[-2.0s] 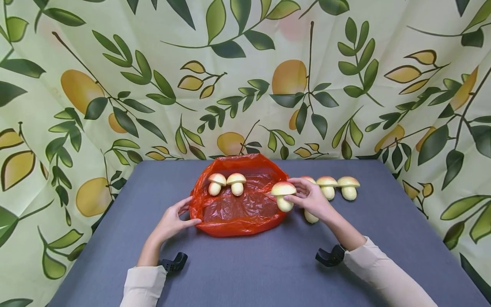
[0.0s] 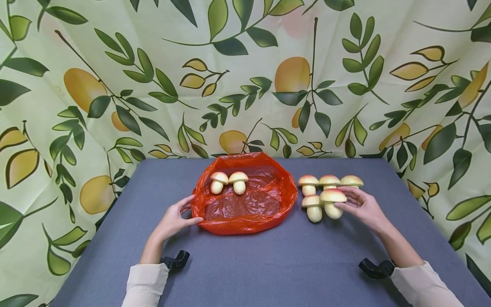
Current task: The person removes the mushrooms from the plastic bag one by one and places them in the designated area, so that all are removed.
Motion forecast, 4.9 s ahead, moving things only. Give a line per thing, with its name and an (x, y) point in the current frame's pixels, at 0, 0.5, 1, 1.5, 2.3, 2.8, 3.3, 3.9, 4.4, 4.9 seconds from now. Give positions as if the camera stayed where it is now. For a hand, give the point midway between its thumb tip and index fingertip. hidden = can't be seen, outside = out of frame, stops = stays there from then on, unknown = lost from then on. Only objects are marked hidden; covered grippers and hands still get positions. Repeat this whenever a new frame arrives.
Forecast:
right hand: (339, 199) (344, 200) (346, 201) (346, 203) (344, 203) (344, 203) (348, 199) (344, 196) (329, 196) (315, 196)

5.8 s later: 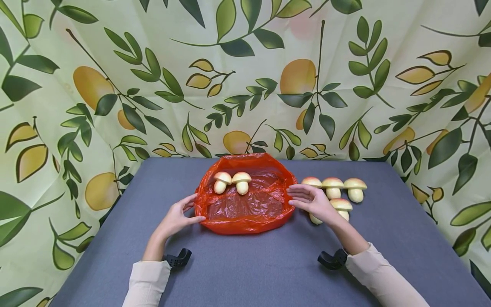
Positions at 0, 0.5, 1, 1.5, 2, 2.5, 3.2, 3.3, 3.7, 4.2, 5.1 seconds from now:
right hand: (292, 196) (282, 197) (271, 197) (261, 198) (254, 194) (251, 188) (247, 183) stops

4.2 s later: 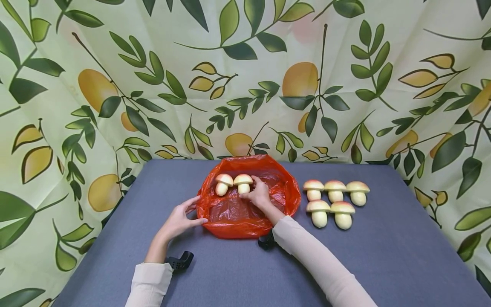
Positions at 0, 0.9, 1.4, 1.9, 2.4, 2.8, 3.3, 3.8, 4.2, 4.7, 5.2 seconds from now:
red-capped toy mushroom: (243, 183) (245, 184) (246, 185) (247, 189) (250, 193) (253, 197) (260, 198) (270, 197) (280, 199) (295, 202) (308, 203)
right hand: (248, 186) (249, 187) (251, 187) (252, 192) (255, 197) (258, 202) (265, 203) (276, 202) (287, 205) (302, 207) (317, 209)

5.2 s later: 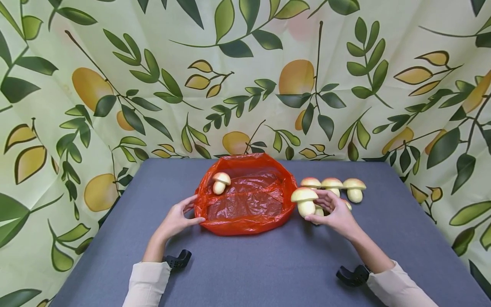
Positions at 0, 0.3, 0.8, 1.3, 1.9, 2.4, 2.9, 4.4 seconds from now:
red-capped toy mushroom: (305, 200) (312, 200) (322, 198) (333, 198) (347, 199) (354, 200) (359, 201) (364, 210)
right hand: (314, 207) (321, 206) (331, 205) (342, 204) (357, 206) (364, 206) (372, 206) (374, 214)

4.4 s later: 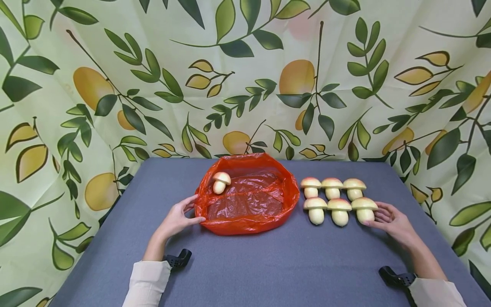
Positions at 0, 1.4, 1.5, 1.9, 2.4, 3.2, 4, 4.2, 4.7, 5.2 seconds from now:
right hand: (374, 214) (372, 213) (374, 212) (379, 201) (377, 186) (364, 184) (373, 177) (371, 173) (351, 172) (327, 180)

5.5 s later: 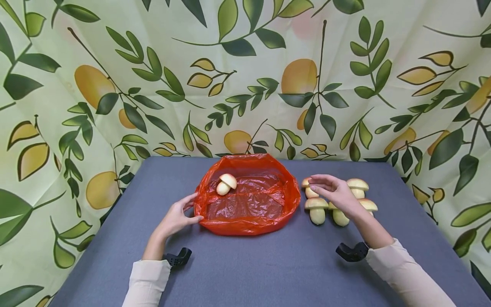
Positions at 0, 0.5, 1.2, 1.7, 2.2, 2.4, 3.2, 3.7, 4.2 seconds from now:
right hand: (314, 183) (292, 188) (269, 190) (253, 192) (242, 191) (238, 189) (234, 182) stops

